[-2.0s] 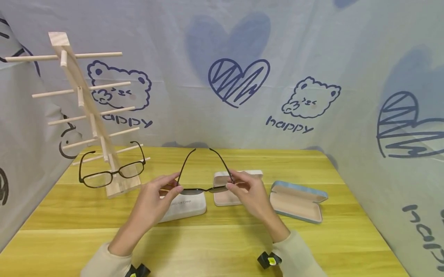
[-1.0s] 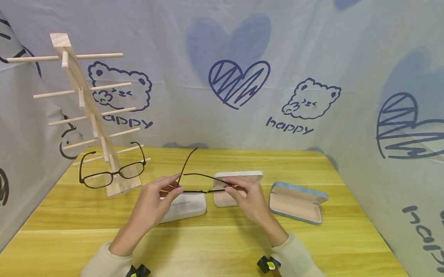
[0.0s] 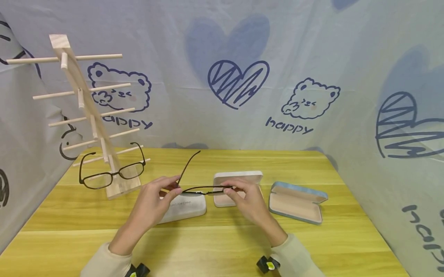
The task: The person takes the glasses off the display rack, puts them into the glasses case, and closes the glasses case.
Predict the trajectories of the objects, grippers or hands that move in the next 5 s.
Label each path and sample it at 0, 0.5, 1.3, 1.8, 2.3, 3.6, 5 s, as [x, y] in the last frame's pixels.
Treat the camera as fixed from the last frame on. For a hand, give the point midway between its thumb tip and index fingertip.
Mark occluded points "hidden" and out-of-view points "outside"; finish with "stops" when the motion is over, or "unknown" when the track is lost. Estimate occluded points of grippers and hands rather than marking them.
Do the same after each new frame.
black sunglasses: [206, 192] [206, 192] [207, 193] [208, 194] [209, 194] [224, 194] [238, 192]
left hand: [183, 181] [184, 183] [189, 189] [190, 191] [191, 191] [203, 187] [218, 184]
right hand: [221, 184] [221, 184] [223, 185] [223, 186] [225, 185] [242, 182] [254, 181]

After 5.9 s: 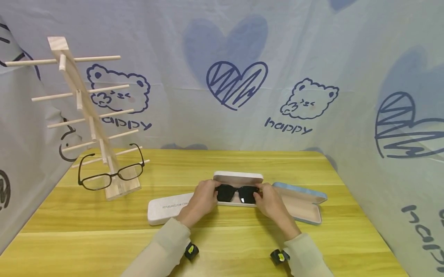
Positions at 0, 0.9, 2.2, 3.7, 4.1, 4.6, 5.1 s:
left hand: [219, 185] [211, 175] [218, 175] [219, 178] [218, 182] [217, 186] [218, 188]
right hand: [251, 186] [256, 181] [256, 177] [255, 180] [255, 184] [255, 188] [256, 191]

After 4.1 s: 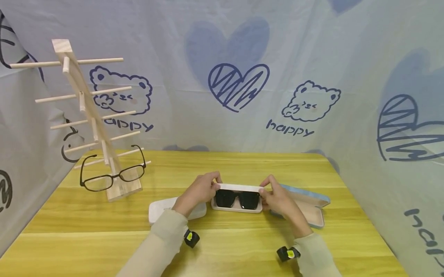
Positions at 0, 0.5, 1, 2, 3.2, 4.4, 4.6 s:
left hand: [219, 184] [219, 187] [219, 190] [216, 193] [180, 174] [106, 171] [96, 171]
right hand: [256, 186] [257, 190] [257, 193] [254, 202] [208, 170] [157, 164] [152, 164]

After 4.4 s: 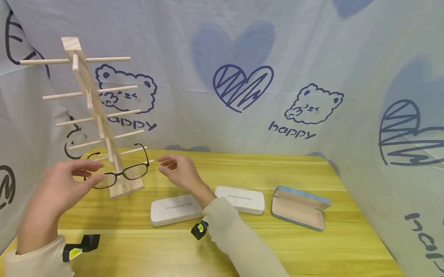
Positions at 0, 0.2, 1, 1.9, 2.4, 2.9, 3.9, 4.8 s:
black-framed clear eyeglasses: [118, 174] [118, 174] [121, 173] [146, 174] [160, 175] [185, 174] [210, 177] [213, 178]
left hand: [110, 169] [100, 168] [98, 172] [122, 180] [136, 179] [163, 175] [187, 173] [191, 172]
right hand: [160, 163] [155, 163] [151, 161] [173, 159] [186, 162] [210, 158] [232, 164] [232, 170]

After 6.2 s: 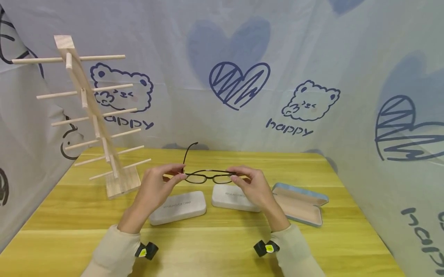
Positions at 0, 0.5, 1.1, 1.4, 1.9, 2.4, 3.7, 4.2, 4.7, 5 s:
black-framed clear eyeglasses: [210, 178] [210, 179] [212, 180] [212, 180] [213, 180] [213, 181] [225, 184] [235, 188] [249, 192] [258, 194]
left hand: [187, 169] [186, 168] [189, 171] [189, 171] [192, 173] [194, 176] [203, 177] [212, 181] [227, 184] [235, 186]
right hand: [227, 172] [227, 172] [229, 173] [229, 173] [231, 172] [232, 174] [242, 177] [252, 181] [265, 186] [273, 189]

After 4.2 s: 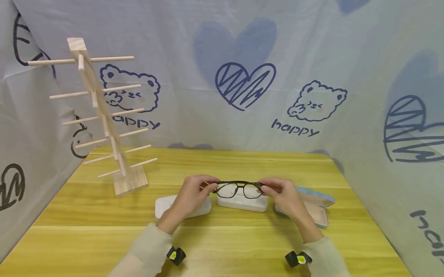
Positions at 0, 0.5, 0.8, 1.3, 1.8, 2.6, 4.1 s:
black-framed clear eyeglasses: [240, 188] [254, 192] [263, 194] [275, 198] [285, 200] [301, 204] [301, 209]
blue glasses case: [312, 206] [312, 206] [312, 206] [312, 206] [312, 206] [312, 206] [301, 204]
left hand: [218, 180] [232, 184] [240, 186] [251, 190] [261, 190] [277, 191] [280, 178]
right hand: [257, 182] [271, 186] [278, 190] [289, 194] [299, 197] [316, 202] [327, 195]

